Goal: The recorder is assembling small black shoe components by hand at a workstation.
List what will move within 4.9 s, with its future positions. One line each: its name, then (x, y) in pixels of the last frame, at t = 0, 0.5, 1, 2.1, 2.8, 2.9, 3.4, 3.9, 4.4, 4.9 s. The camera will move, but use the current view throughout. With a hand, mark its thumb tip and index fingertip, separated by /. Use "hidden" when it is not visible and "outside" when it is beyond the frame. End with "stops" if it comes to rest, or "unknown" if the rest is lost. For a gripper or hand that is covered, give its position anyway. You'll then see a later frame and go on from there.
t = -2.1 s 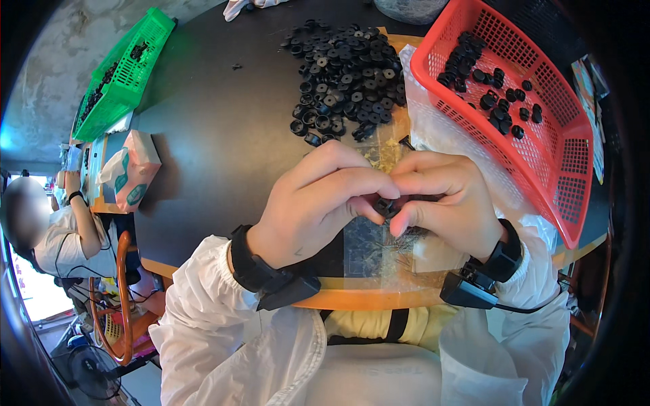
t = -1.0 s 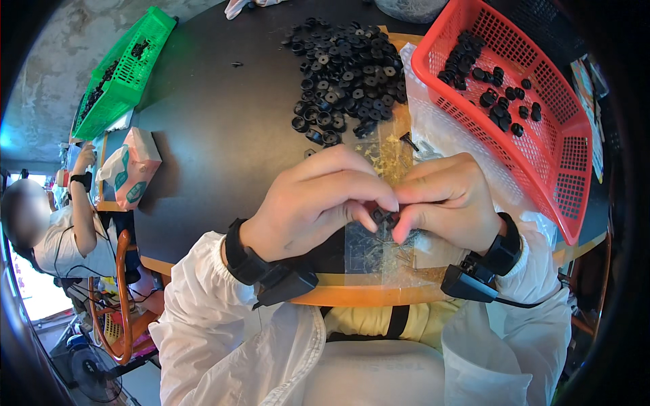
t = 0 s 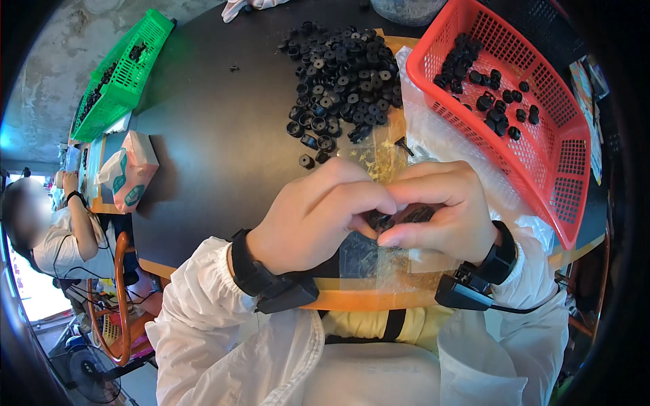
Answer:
black plastic round cap: (378, 220) (383, 234) (386, 220) (383, 224) (377, 225) (375, 224) (366, 206) (369, 204) (372, 208) (376, 212)
small black plastic disc: (386, 224) (391, 235) (394, 222) (392, 227) (393, 232) (392, 230) (407, 203) (391, 203) (390, 206) (390, 211)
left hand: (362, 206)/(388, 196) (367, 227)/(388, 214) (373, 212)/(391, 195) (384, 231)/(390, 201) (386, 237)/(388, 203) (386, 237)/(386, 203) (380, 232)/(366, 195) (372, 222)/(363, 182) unknown
right hand: (381, 239)/(375, 206) (389, 250)/(379, 225) (387, 237)/(380, 207) (382, 250)/(374, 217) (390, 251)/(365, 217) (393, 252)/(364, 211) (399, 233)/(374, 174) (394, 223)/(397, 186) (390, 224)/(394, 190) (388, 223)/(393, 191)

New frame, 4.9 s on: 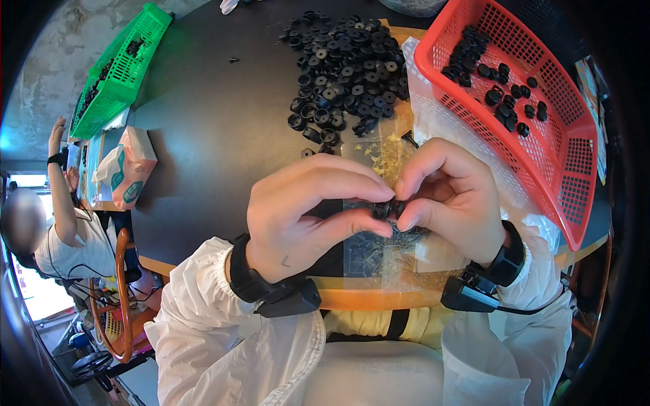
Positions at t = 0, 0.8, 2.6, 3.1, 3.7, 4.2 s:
left hand: (383, 235)/(378, 189) (377, 219)/(395, 190) (291, 173)/(261, 141) (318, 152)/(329, 155) (382, 208)/(384, 200) (359, 179)/(369, 165)
right hand: (395, 222)/(400, 188) (388, 230)/(377, 196) (506, 103)/(504, 53) (406, 129)/(395, 108) (412, 170)/(395, 144) (394, 185)/(397, 139)

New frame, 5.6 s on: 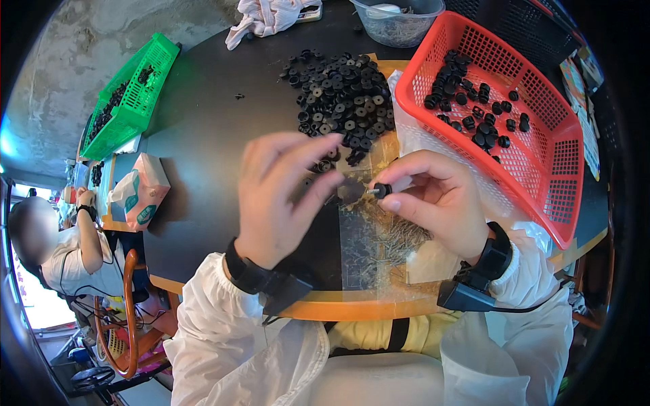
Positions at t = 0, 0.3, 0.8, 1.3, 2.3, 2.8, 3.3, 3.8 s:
small black plastic disc: (382, 190) (383, 178) (377, 183) (373, 196) (374, 205) (376, 226) (384, 226) (382, 247)
black plastic round cap: hidden hidden (359, 189) (354, 196) (363, 206) (370, 224) (378, 225) (376, 245)
left hand: (334, 177)/(332, 142) (316, 162)/(304, 143) (354, 201)/(358, 174) (360, 213)/(352, 182) (365, 218)/(357, 186) (360, 228)/(373, 207) (374, 221)/(374, 208) (385, 254)/(375, 232)
right hand: (386, 206)/(380, 177) (387, 197)/(382, 165) (381, 197)/(380, 175) (379, 208)/(378, 184) (376, 221)/(381, 193) (375, 247)/(364, 217) (378, 245)/(368, 218) (381, 272)/(375, 240)

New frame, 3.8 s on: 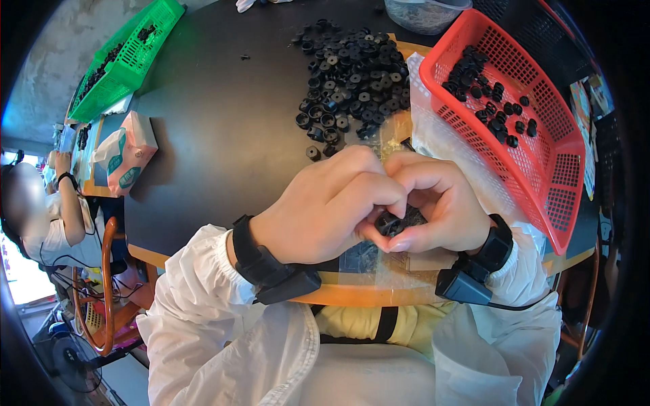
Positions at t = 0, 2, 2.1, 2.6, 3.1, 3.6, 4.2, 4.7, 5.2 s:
small black plastic disc: (393, 226) (406, 254) (405, 253) (404, 262) (504, 140) hidden hidden hidden hidden
black plastic round cap: (387, 223) (405, 248) (404, 246) (404, 253) (499, 133) hidden hidden hidden hidden
small black plastic disc: hidden hidden hidden hidden hidden hidden (399, 143) (401, 152) (385, 161)
left hand: (392, 234)/(387, 209) (388, 243)/(405, 239) (391, 242)/(407, 235) (392, 245)/(409, 229) (353, 205)/(354, 164) (331, 147)/(342, 142) (372, 197)/(377, 187) (371, 176)/(371, 164) (366, 168)/(378, 152)
right hand: (390, 253)/(387, 218) (389, 273)/(396, 251) (389, 273)/(397, 250) (387, 272)/(396, 249) (475, 150)/(492, 128) (398, 138)/(388, 118) (404, 152)/(401, 136) (407, 164)/(402, 141) (392, 175)/(397, 137)

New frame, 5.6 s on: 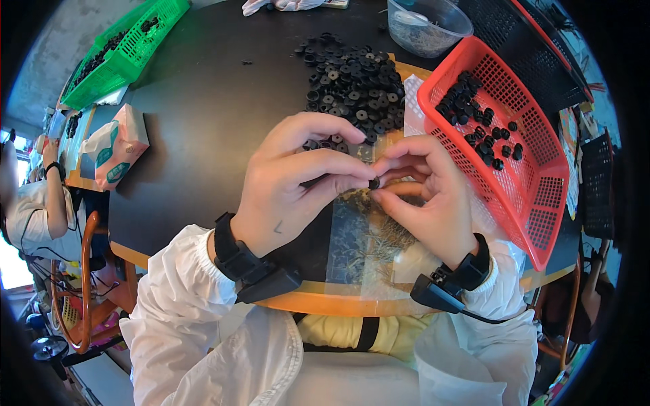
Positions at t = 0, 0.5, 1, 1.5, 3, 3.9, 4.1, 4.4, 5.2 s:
left hand: (352, 178)/(363, 168) (346, 180)/(358, 173) (351, 190)/(362, 181) (351, 194)/(364, 182) (350, 188)/(364, 136) (355, 191)/(362, 151) (360, 195)/(362, 148) (353, 194)/(351, 146) (354, 196)/(356, 150)
right hand: (379, 194)/(387, 150) (378, 194)/(386, 156) (381, 187)/(367, 165) (380, 201)/(373, 177) (380, 188)/(385, 168) (378, 192)/(379, 166) (380, 194)/(380, 166) (381, 197)/(378, 167) (382, 197)/(381, 175)

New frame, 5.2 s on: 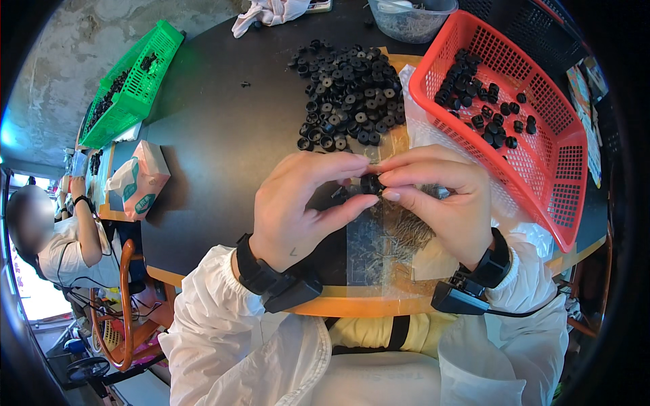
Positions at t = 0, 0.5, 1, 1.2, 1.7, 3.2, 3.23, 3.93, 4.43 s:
small black plastic disc: (379, 185) (390, 200) (392, 214) (392, 221) (390, 229) hidden hidden hidden hidden
black plastic round cap: (370, 184) (382, 195) (386, 217) (385, 219) (383, 230) hidden hidden hidden hidden
small black plastic disc: hidden hidden hidden hidden hidden (385, 156) (384, 155) (379, 176) (377, 182)
left hand: (364, 200)/(355, 157) (366, 207)/(371, 168) (383, 223)/(392, 194) (378, 224)/(385, 196) (367, 227)/(390, 212) (378, 205)/(387, 199) (378, 204)/(387, 197) (358, 182)/(359, 172) (358, 184)/(360, 174)
right hand: (391, 198)/(385, 177) (386, 214)/(382, 174) (387, 232)/(387, 200) (388, 241)/(388, 212) (384, 244)/(385, 216) (399, 164)/(389, 145) (399, 166)/(389, 146) (385, 187)/(375, 149) (381, 196)/(370, 154)

